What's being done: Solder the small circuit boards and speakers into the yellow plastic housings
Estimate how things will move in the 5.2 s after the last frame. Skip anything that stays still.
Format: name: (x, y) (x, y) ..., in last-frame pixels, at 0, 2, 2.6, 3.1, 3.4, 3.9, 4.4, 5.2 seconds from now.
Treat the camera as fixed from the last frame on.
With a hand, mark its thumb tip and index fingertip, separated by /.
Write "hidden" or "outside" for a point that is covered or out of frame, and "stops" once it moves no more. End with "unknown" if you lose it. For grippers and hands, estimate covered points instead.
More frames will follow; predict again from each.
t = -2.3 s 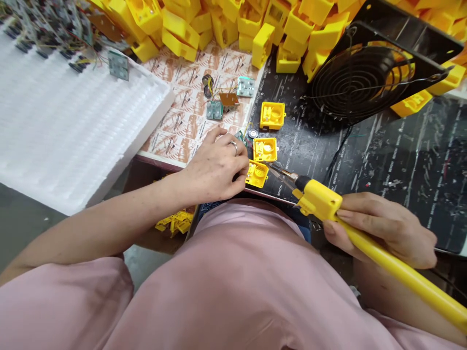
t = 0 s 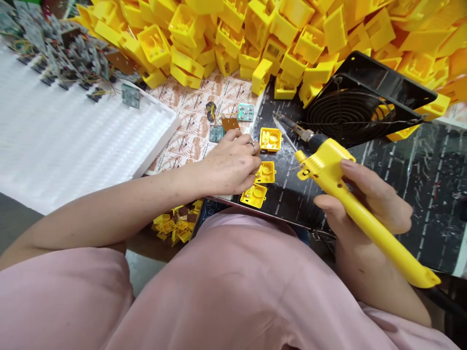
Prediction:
yellow soldering gun: (337, 181) (364, 187) (352, 189) (319, 190) (319, 188) (336, 187) (338, 187) (317, 182)
small circuit board with wired speaker: (217, 133) (226, 98) (232, 106) stops
left hand: (254, 170)/(246, 172) (249, 141)/(241, 137) (254, 151)/(252, 156) (254, 154)/(251, 158) (256, 154)/(251, 158) (256, 154)/(250, 158) (249, 147)/(248, 152) (260, 142)/(256, 150)
right hand: (309, 197)/(336, 162) (344, 206)/(434, 164) (331, 192)/(368, 171) (299, 194)/(316, 198) (301, 195)/(316, 197) (322, 189)/(332, 191) (319, 192)/(339, 177) (297, 188)/(315, 191)

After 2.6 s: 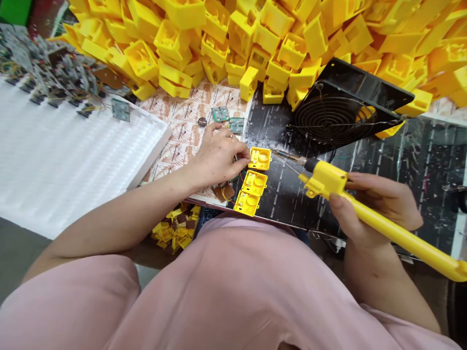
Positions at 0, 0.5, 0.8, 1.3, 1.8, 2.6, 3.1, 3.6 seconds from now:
yellow soldering gun: (339, 192) (308, 193) (309, 191) (325, 189) (328, 189) (307, 185) (311, 183) (320, 185)
left hand: (246, 157)/(244, 161) (247, 159)/(244, 163) (248, 159)/(244, 163) (248, 159)/(243, 163) (241, 153)/(241, 157) (251, 147)/(249, 154) stops
right hand: (321, 194)/(352, 174) (290, 198)/(307, 201) (293, 199)/(306, 201) (311, 192)/(322, 194) (311, 194)/(327, 179) (288, 191)/(305, 194) (289, 187)/(309, 191) (298, 187)/(315, 189)

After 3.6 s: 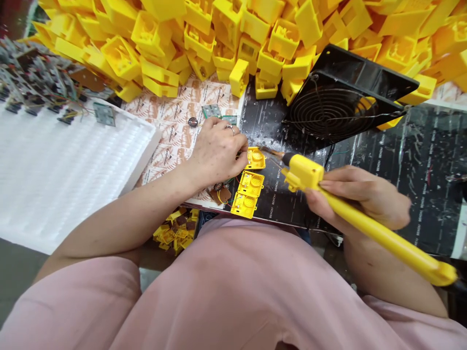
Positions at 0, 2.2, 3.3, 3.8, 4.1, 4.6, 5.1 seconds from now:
yellow soldering gun: (318, 185) (214, 119) (355, 168) (303, 171) (314, 167) (281, 173) (324, 170)
yellow plastic housing: hidden hidden (266, 186) (267, 186) (282, 174) (258, 189) (259, 189)
yellow plastic housing: hidden hidden hidden (261, 139) (254, 153) (249, 157) (260, 166)
small circuit board with wired speaker: (211, 112) (211, 112) (211, 112) (211, 112) (211, 112) (211, 112) (205, 134)
small circuit board with wired speaker: (229, 121) (204, 132) hidden hidden (219, 133) stops
right hand: (296, 187)/(313, 189) (212, 139)/(198, 131) (304, 182)/(311, 175) (269, 200)/(274, 183) (276, 186)/(279, 175) (263, 201)/(258, 186) (283, 191)/(290, 182)

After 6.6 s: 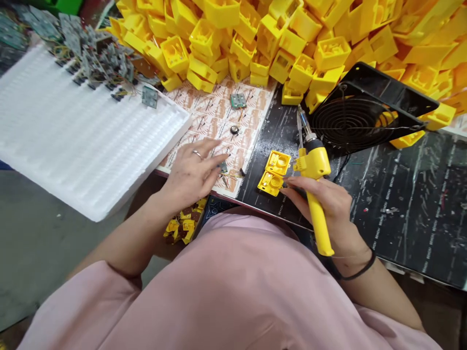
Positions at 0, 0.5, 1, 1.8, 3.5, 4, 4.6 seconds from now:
yellow soldering gun: (314, 173) (313, 180) (354, 201) (354, 213) (327, 221) (332, 214) (345, 218)
left hand: (218, 168)/(224, 162) (231, 168)/(232, 172) (247, 170)/(249, 174) (254, 168)/(255, 172) (261, 168)/(258, 170) (250, 172)/(251, 172) (259, 173)/(256, 179)
right hand: (283, 190)/(286, 183) (281, 197)/(284, 188) (330, 223)/(361, 171) (335, 213)/(366, 197) (308, 224)/(327, 226) (314, 215)/(338, 200) (328, 219)/(360, 204)

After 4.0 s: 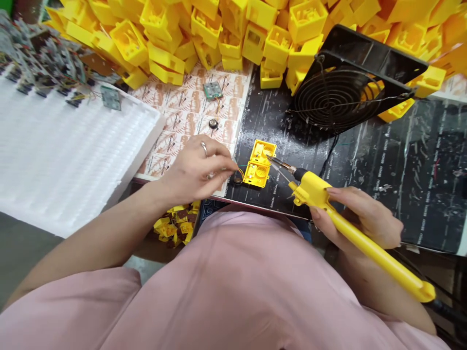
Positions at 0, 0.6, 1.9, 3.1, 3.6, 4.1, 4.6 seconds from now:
yellow soldering gun: (323, 202) (336, 205) (315, 215) (336, 178) (318, 148) (320, 137) (327, 151)
small circuit board with wired speaker: (212, 90) (212, 90) (212, 90) (212, 90) (236, 115) (281, 157) (271, 166)
left hand: (234, 168)/(235, 167) (245, 168)/(243, 174) (249, 174)/(244, 182) (211, 109)/(210, 114) (225, 125)/(221, 129) (256, 160)/(253, 155) (278, 140)/(278, 146)
right hand: (305, 205)/(326, 187) (319, 207)/(350, 189) (307, 222)/(320, 226) (310, 192)/(346, 162) (283, 177)/(284, 166) (279, 159)/(283, 157) (270, 175)/(288, 168)

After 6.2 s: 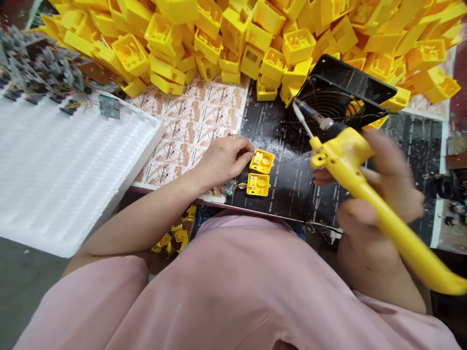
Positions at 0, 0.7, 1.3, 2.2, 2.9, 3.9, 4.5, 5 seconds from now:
yellow soldering gun: (350, 175) (310, 190) (319, 188) (311, 188) (329, 184) (329, 191) (307, 196) (325, 193)
left hand: (248, 154)/(250, 157) (248, 154)/(248, 155) (251, 152)/(248, 154) (250, 154)/(248, 156) (248, 152)/(247, 152) (248, 159)/(248, 164) (249, 159)/(243, 167) (247, 160)/(242, 167)
right hand: (338, 199)/(351, 141) (295, 192)/(312, 195) (300, 193)/(320, 196) (296, 193)/(316, 198) (312, 187)/(349, 159) (314, 197)/(335, 192) (294, 206)/(309, 204) (322, 201)/(329, 201)

